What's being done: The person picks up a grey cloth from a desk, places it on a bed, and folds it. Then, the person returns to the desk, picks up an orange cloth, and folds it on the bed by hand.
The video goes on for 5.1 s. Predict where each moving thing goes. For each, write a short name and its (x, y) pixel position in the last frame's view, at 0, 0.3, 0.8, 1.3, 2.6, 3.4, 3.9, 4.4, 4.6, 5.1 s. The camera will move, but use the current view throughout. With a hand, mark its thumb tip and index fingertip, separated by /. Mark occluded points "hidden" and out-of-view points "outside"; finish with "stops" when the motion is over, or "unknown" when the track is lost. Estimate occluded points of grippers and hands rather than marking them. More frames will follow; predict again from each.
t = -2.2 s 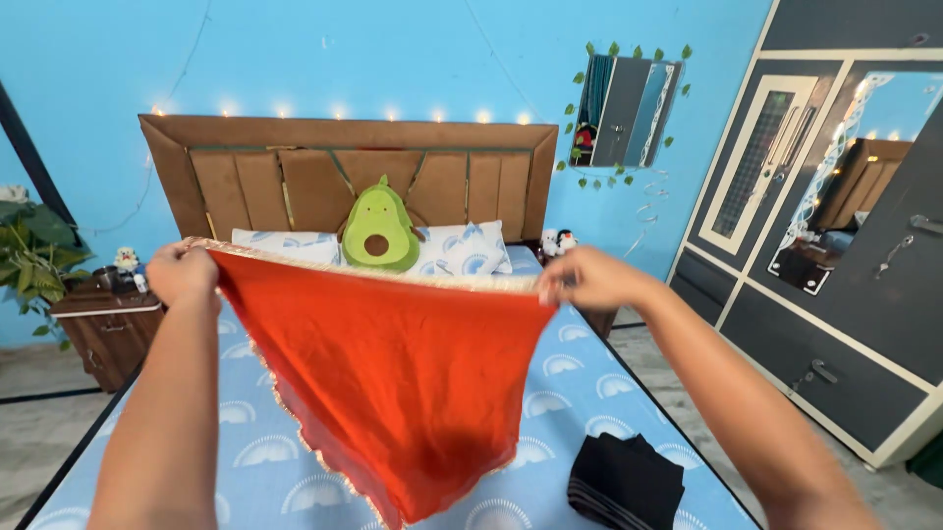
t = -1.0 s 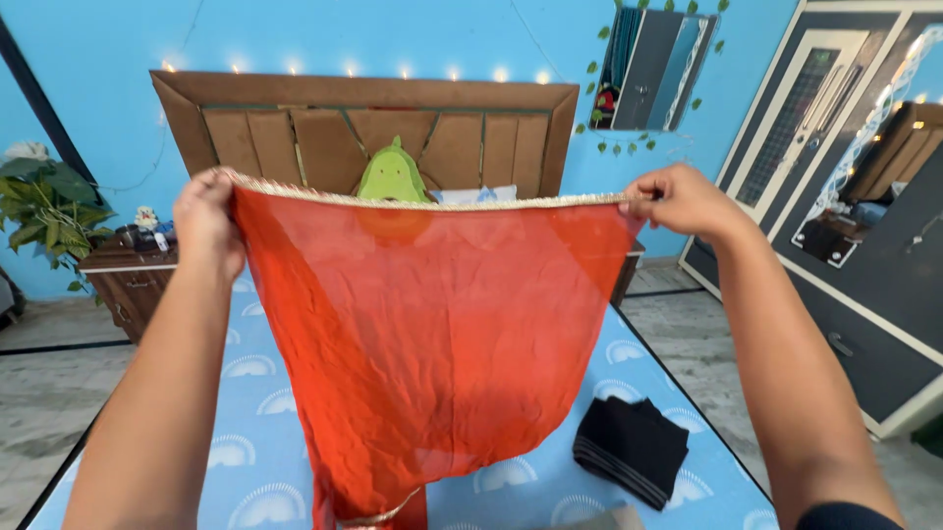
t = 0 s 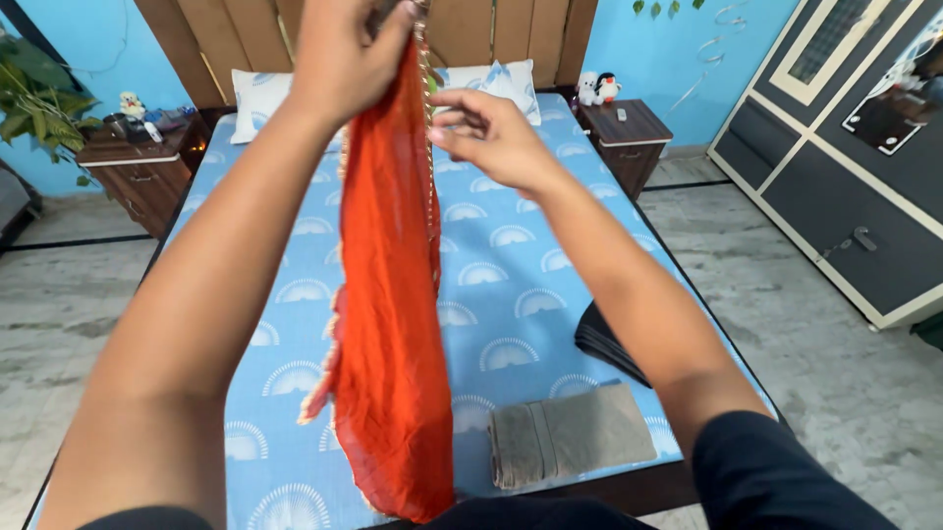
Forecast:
orange cloth with gold trim: (392, 287) (424, 276) (465, 280) (456, 272) (455, 273) (457, 262) (442, 259) (437, 249) (438, 250) (432, 224)
left hand: (403, 6)/(395, 6) (398, 27)/(403, 16) (417, 31)/(424, 29) (416, 37)/(427, 36) (418, 46)/(427, 49) (409, 32)/(420, 33) (379, 22)/(367, 27) outside/(311, 10) outside outside/(275, 3)
right hand: (445, 134)/(440, 113) (456, 114)/(457, 109) (453, 133)/(444, 125) (463, 144)/(453, 134) (457, 167)/(436, 140) (472, 156)/(461, 148) (462, 194)/(426, 207) (476, 233)/(471, 226) (490, 197)/(499, 186) (479, 212)/(487, 175)

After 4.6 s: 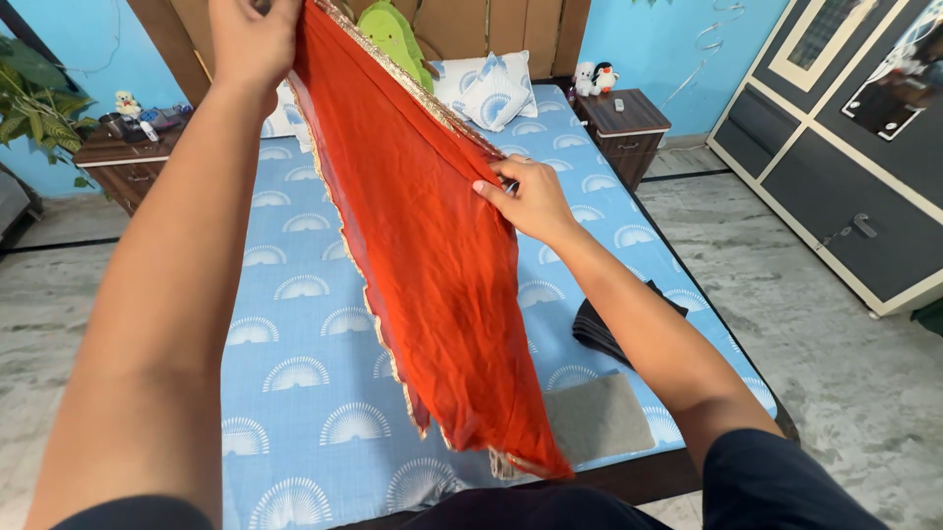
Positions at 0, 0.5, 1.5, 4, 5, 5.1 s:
orange cloth with gold trim: (430, 243) (424, 218) (438, 219) (402, 223) (421, 242) (432, 247)
right hand: (480, 188)/(489, 177) (470, 203)/(476, 166) (507, 148)/(505, 141) (470, 272)/(468, 270) (556, 184)/(562, 180) (573, 172)/(577, 168)

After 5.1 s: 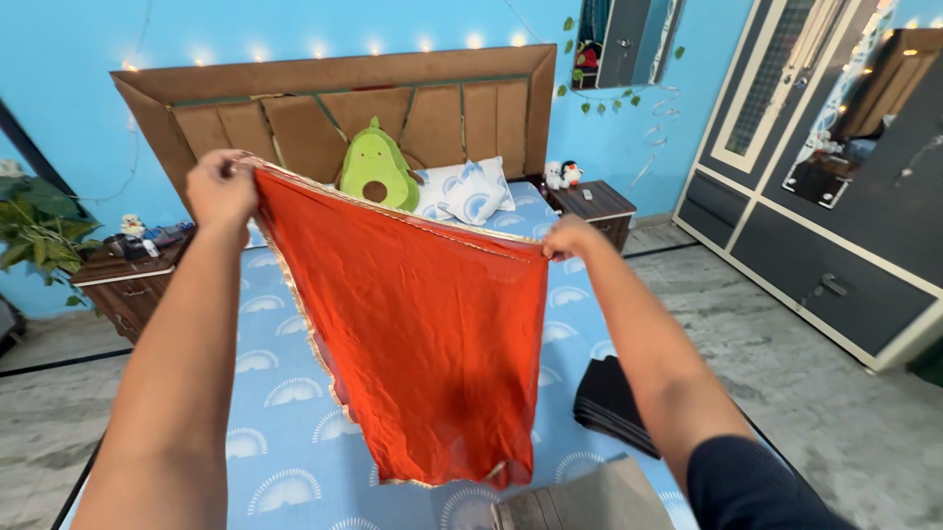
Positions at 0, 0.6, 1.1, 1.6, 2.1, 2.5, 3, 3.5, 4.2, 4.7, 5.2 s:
orange cloth with gold trim: (424, 331) (430, 327) (413, 332) (380, 339) (392, 351) (375, 336) (376, 362) (340, 320) (432, 315) (418, 300) (453, 388)
left hand: (246, 161)/(244, 155) (236, 156)/(237, 153) (220, 178)/(218, 175) (177, 221)/(177, 217) (192, 193)/(191, 188) (151, 186)/(146, 181) (151, 180)/(146, 175) (134, 183)/(135, 179) (206, 210)/(225, 209) (196, 193)/(211, 193) (312, 273)/(313, 273)
right hand: (547, 257)/(551, 253) (568, 227)/(566, 231) (557, 235)/(553, 233) (531, 257)/(535, 246) (543, 301)/(530, 309) (535, 249)/(532, 248) (524, 289)/(521, 274) (535, 224)/(533, 220) (601, 223)/(608, 212) (645, 142)/(660, 138) (554, 253)/(549, 247)

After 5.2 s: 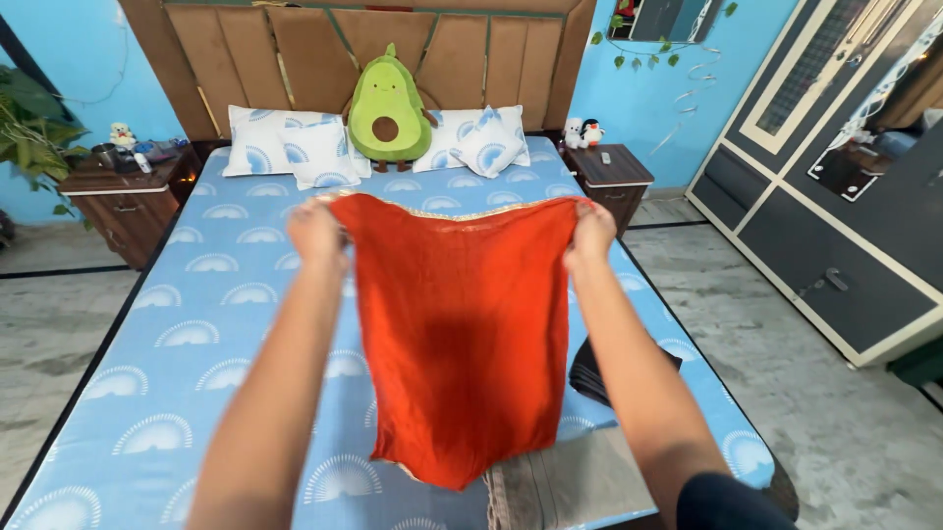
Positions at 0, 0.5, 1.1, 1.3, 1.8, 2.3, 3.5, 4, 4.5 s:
orange cloth with gold trim: (461, 336) (471, 352) (468, 386) (466, 375) (445, 318) (436, 263) (448, 250) (442, 229) (438, 211)
left hand: (321, 202)/(322, 202) (450, 253)/(462, 251) (444, 259)/(445, 260) (433, 253)/(438, 258) (414, 177)/(412, 174) (329, 126)/(334, 133) (360, 128)/(343, 123) unknown
right hand: (581, 207)/(577, 200) (481, 248)/(481, 251) (457, 276)/(443, 269) (458, 277)/(453, 259) (466, 307)/(468, 294) (514, 166)/(500, 159) (535, 121)/(532, 128) unknown

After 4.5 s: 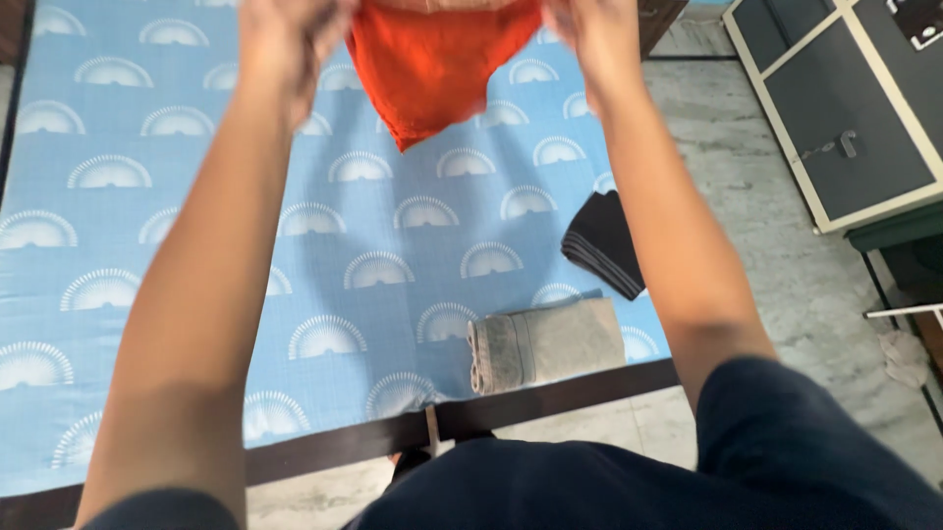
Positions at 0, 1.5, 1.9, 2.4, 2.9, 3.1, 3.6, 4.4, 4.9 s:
orange cloth with gold trim: (435, 62) (481, 285) (471, 261) (466, 248) (463, 241) (464, 246) (460, 254) (467, 281) (468, 245)
left hand: (337, 29)/(338, 28) (438, 322)/(438, 319) (427, 262)/(427, 263) (425, 216)/(422, 212) (453, 304)/(455, 270) (434, 316)/(446, 285) (434, 321)/(439, 289) (429, 311)/(426, 317) (445, 238)/(409, 232)
right hand: (576, 19)/(563, 18) (545, 310)/(542, 307) (523, 258)/(523, 257) (517, 215)/(516, 214) (487, 294)/(489, 277) (498, 307)/(494, 284) (493, 317)/(488, 288) (507, 298)/(501, 299) (494, 238)/(520, 237)

